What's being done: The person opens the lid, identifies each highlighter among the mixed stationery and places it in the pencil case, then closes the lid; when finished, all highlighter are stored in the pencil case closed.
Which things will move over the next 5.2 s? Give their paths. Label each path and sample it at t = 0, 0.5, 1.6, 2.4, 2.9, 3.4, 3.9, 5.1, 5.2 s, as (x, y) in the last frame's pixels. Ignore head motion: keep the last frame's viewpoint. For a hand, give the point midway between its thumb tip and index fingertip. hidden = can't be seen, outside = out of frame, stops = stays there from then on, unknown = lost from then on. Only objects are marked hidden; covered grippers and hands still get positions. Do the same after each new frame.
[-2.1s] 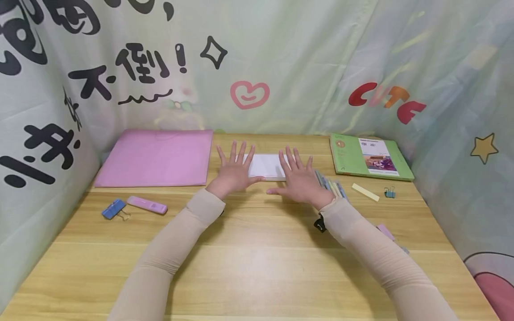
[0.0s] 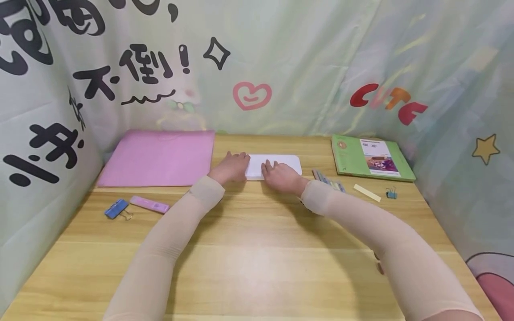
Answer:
right hand: (270, 169) (269, 168) (269, 150) (270, 135) (272, 137) (274, 140) (280, 141) (324, 202) (324, 200)

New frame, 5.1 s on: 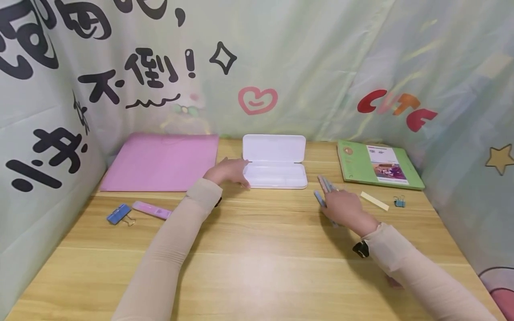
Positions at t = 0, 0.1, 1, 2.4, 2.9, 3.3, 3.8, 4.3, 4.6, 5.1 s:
light blue highlighter: (325, 208) (324, 207) (285, 172) (275, 175) stops
pink highlighter: (325, 189) (325, 189) hidden hidden (326, 190) (325, 189) (316, 178) (285, 171) (277, 172) (275, 173)
right hand: (330, 209) (330, 207) (295, 173) (325, 186) (335, 198) (333, 194) (327, 185) (299, 173) (289, 173) (288, 173)

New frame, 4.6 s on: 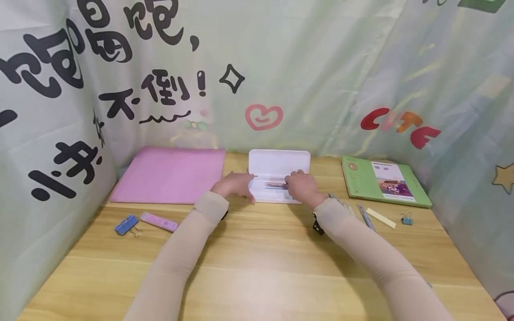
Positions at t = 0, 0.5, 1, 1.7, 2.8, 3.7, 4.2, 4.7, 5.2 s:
gray-green highlighter: (337, 202) (337, 202) (337, 204) (338, 207) (310, 189) (281, 182) stops
right hand: (294, 186) (294, 187) (325, 196) (349, 217) (326, 198) (294, 186) (293, 187) (325, 190) (348, 206)

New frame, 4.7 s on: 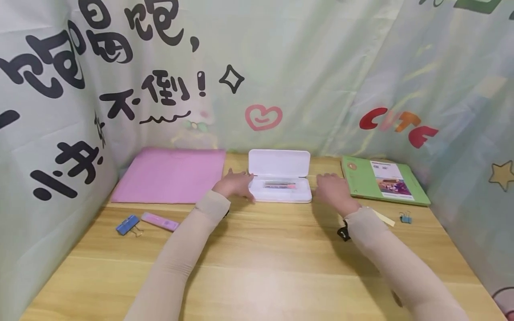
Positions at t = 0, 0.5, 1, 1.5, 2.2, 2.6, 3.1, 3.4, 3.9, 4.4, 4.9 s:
lavender-blue highlighter: hidden hidden (341, 211) (335, 201) (283, 182) stops
right hand: (324, 189) (347, 205) (349, 210) (346, 207) (296, 186) (286, 181) (287, 182) (295, 183) (330, 192) (351, 207) (351, 208)

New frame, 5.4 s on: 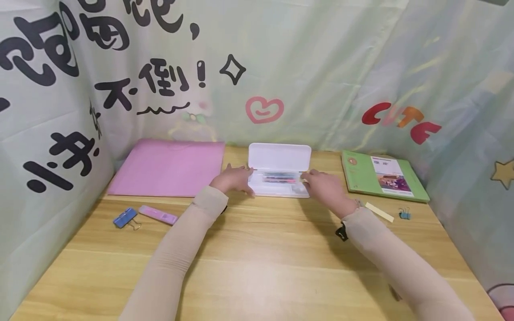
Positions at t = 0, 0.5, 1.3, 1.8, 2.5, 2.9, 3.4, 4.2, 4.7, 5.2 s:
pale orange highlighter: (306, 181) (277, 176) (284, 179) (284, 179) (284, 179) (284, 179) hidden hidden hidden hidden
pale yellow highlighter: (357, 209) (357, 209) (357, 209) (355, 207) (352, 204) (309, 180) (276, 176) (283, 177) stops
right hand: (308, 182) (281, 180) (302, 182) (353, 195) (355, 202) (318, 184) (277, 176) (298, 178) (343, 192) (361, 208)

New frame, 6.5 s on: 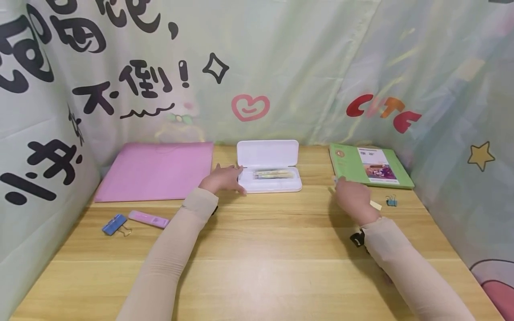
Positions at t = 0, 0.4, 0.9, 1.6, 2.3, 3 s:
white plastic pencil case: (269, 167) (269, 167) (269, 167) (269, 167) (268, 172) (270, 180)
blue highlighter: (339, 185) (296, 170) (268, 171) (268, 171) (268, 171) hidden
right hand: (345, 186) (301, 173) (274, 170) (278, 156) (279, 155) (281, 184)

